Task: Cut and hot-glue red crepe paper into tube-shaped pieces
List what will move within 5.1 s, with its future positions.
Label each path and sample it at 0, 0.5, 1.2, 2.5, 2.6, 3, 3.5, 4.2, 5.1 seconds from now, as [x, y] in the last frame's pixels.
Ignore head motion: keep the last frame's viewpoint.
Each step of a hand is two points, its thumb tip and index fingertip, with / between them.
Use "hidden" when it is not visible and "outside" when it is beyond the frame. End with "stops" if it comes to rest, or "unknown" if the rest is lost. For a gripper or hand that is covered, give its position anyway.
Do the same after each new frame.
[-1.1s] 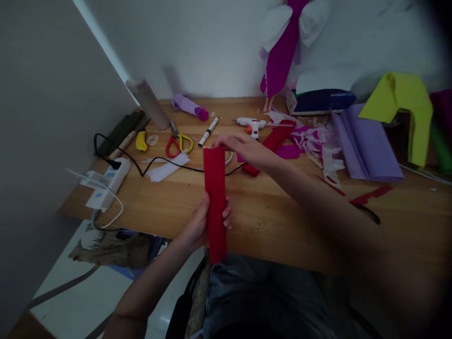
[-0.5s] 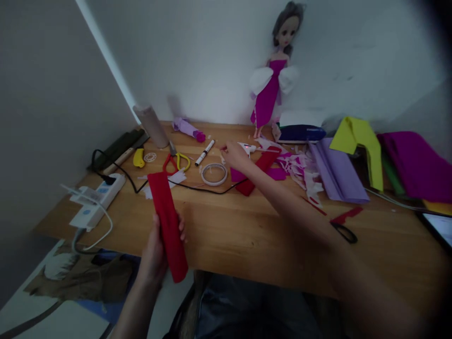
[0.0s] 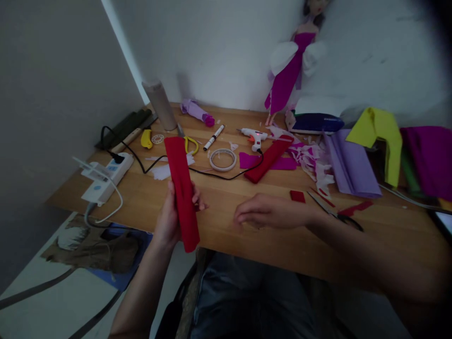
long folded red crepe paper piece: [182, 193] [196, 184] [190, 179] [211, 174] [211, 174] [212, 175] [211, 173] [210, 173] [207, 173]
white hot glue gun: [256, 137] [254, 135] [302, 203] [268, 218] [268, 218] [267, 217] [265, 219] [263, 220] [264, 224]
left hand: [173, 177]/[195, 188] [190, 184]/[208, 184] [187, 179]/[205, 176] [205, 193]/[221, 188] [204, 193]/[222, 188] stops
right hand: [239, 220]/[240, 233] [250, 137]/[256, 138] [282, 222]/[279, 217] [250, 238]/[256, 261] [250, 239]/[256, 264] [252, 235]/[248, 246] [253, 235]/[254, 265] [252, 235]/[251, 263] [258, 240]/[257, 267]

